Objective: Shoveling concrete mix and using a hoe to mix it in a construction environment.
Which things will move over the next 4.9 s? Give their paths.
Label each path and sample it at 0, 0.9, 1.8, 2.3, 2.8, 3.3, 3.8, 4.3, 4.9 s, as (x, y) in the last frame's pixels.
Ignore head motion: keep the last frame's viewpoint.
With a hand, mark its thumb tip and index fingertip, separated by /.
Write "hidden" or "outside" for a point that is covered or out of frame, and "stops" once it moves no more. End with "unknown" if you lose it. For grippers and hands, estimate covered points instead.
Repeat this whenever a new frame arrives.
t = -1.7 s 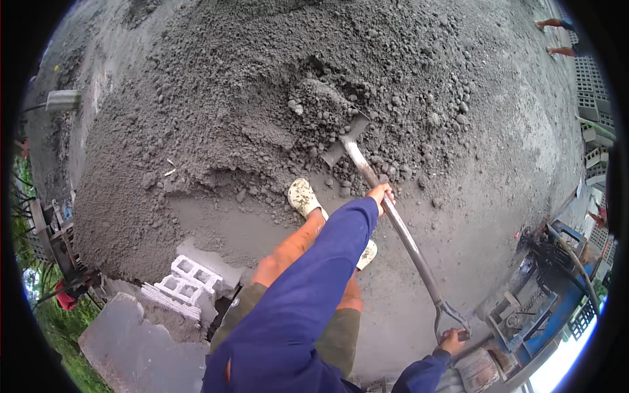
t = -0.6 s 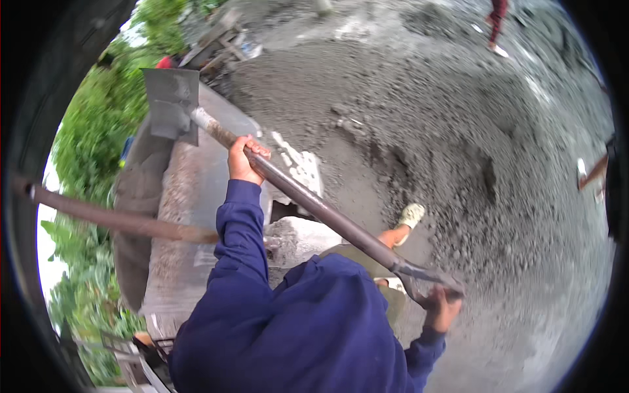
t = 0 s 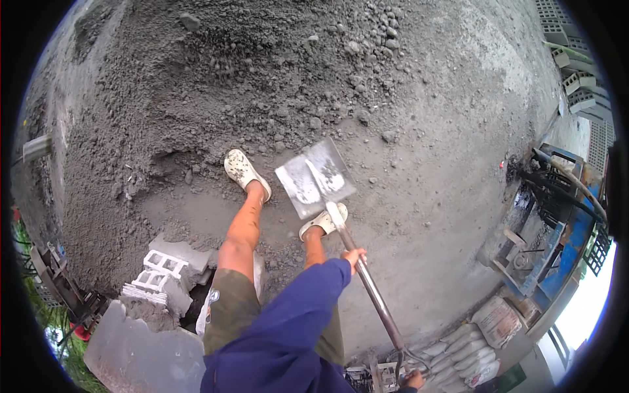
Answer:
metal shovel with D-handle: (351, 248) (311, 184) hidden (155, 234) (329, 174) (257, 96) (263, 2) (303, 21) (305, 25)
left hand: (364, 251)/(363, 252) (320, 176)/(319, 178) unknown
right hand: (416, 367)/(415, 370) (384, 321)/(384, 323) unknown

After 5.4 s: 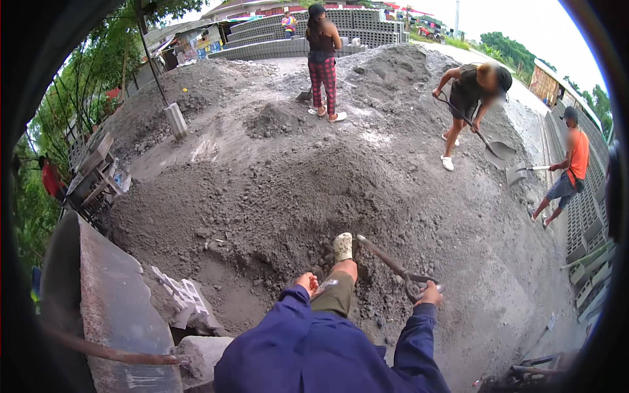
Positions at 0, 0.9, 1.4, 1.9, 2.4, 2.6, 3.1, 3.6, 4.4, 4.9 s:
metal shovel with D-handle: (386, 259) (352, 274) (361, 290) (365, 320) (347, 312) (286, 280) (96, 209) (131, 207) (355, 314) (387, 303)
left hand: (310, 272)/(313, 276) (356, 259)/(350, 264) (363, 277)/(363, 279) (377, 307)/(377, 309) (347, 298)/(346, 301) (282, 262)/(282, 265) (73, 208)/(77, 213) (117, 193)/(121, 199) (361, 320)/(361, 324) (392, 327)/(390, 332)
right hand: (431, 284)/(431, 287) (396, 365)/(403, 369) (388, 378)/(396, 381) outside outside (420, 360)/(427, 359) (282, 138)/(288, 133) (307, 196)/(307, 192) outside (410, 358)/(412, 360)

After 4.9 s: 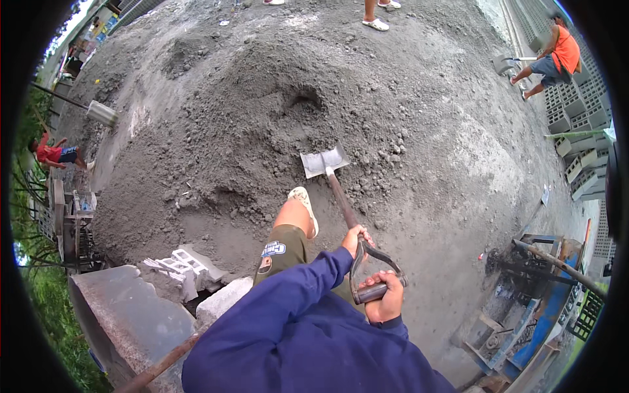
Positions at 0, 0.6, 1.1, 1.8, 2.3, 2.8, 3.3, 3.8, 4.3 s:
metal shovel with D-handle: (345, 208) (341, 168) (348, 168) (341, 193) (287, 189) (75, 235) (60, 300) (228, 199) (334, 276)
left hand: (364, 229)/(363, 237) (357, 179)/(361, 186) (322, 185)/(325, 192) (344, 184)/(344, 186) (299, 186)/(297, 189) (52, 285)/(55, 281) unknown
right hand: (383, 276)/(387, 278) (376, 205)/(375, 210) (371, 212)/(379, 215) (379, 294)/(379, 296) (397, 324)/(403, 325) (430, 212)/(429, 219) (280, 182)/(263, 155) (329, 324)/(328, 327) (349, 390)/(350, 391)

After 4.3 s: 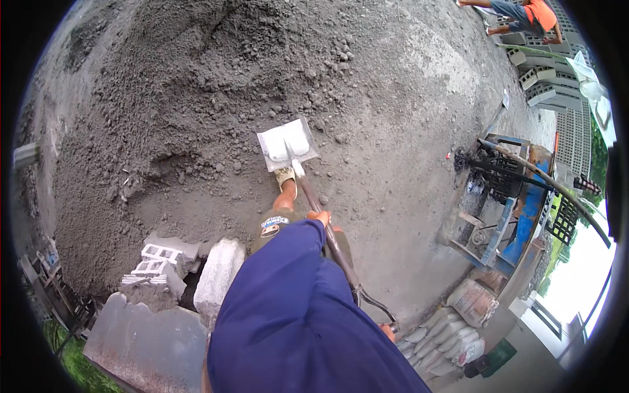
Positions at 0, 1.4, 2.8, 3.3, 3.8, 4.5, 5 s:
metal shovel with D-handle: (317, 211) (355, 224) (298, 142) (299, 166) (191, 274) (128, 368) (306, 195)
left hand: (326, 214)/(329, 217) (360, 229)/(357, 228) (300, 127)/(299, 131) (308, 162)/(308, 164) (216, 326)/(225, 331) outside (307, 180)/(307, 184)
right hand: (383, 327)/(384, 328) (394, 270)/(396, 269) (366, 214)/(366, 215) (380, 256)/(382, 257) (452, 210)/(448, 213) (437, 245)/(433, 234) (401, 299)/(404, 299)

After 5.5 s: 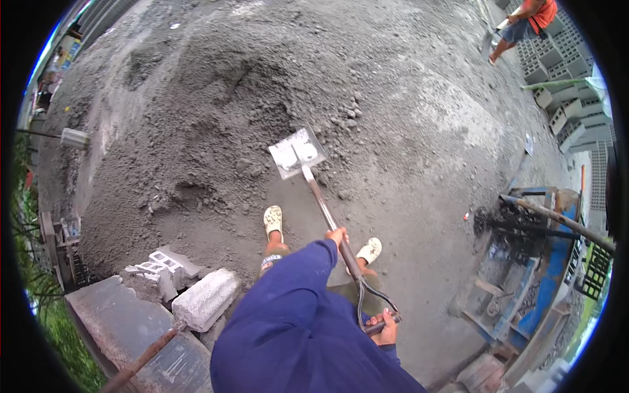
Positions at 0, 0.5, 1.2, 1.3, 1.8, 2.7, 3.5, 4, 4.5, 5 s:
metal shovel with D-handle: (330, 221) (394, 295) (352, 231) (359, 232) (342, 186) (319, 196) (100, 352) (108, 316) (275, 267) (343, 261)
left hand: (340, 231)/(339, 233) (402, 298)/(401, 300) (369, 255)/(370, 258) (372, 250)/(373, 254) (341, 199)/(341, 201) (319, 182)/(319, 183) (74, 321)/(81, 325) (94, 312)/(100, 314) (277, 245)/(277, 247) (353, 272)/(351, 271)
right hand: (387, 312)/(386, 317) (444, 347)/(441, 352) (399, 295)/(403, 294) (405, 289)/(408, 288) (381, 236)/(385, 236) (381, 291)/(383, 291) (174, 371)/(186, 361) (229, 239)/(231, 233) (384, 359)/(384, 361) (392, 346)/(397, 344)

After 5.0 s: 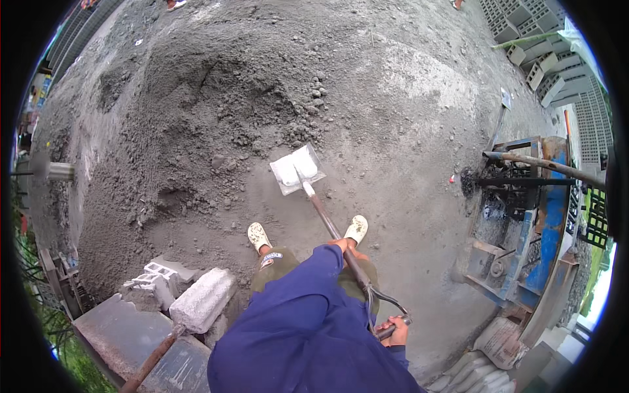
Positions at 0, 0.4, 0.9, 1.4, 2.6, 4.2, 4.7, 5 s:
metal shovel with D-handle: (334, 233) (362, 202) (346, 140) (339, 143) (211, 165) (311, 247) (313, 243) (287, 240)
left hand: (346, 245)/(345, 245) (381, 233)/(380, 238) (363, 159)/(363, 166) (343, 148)/(342, 152) (205, 160)/(209, 159) (305, 245)/(310, 246) (321, 224)/(324, 224) (290, 231)/(292, 230)
right hand: (393, 320)/(399, 318) (399, 264)/(404, 263) (382, 180)/(383, 182) (401, 197)/(404, 197) (478, 203)/(480, 206) (422, 155)/(426, 156) (378, 216)/(384, 212) (311, 202)/(312, 199)

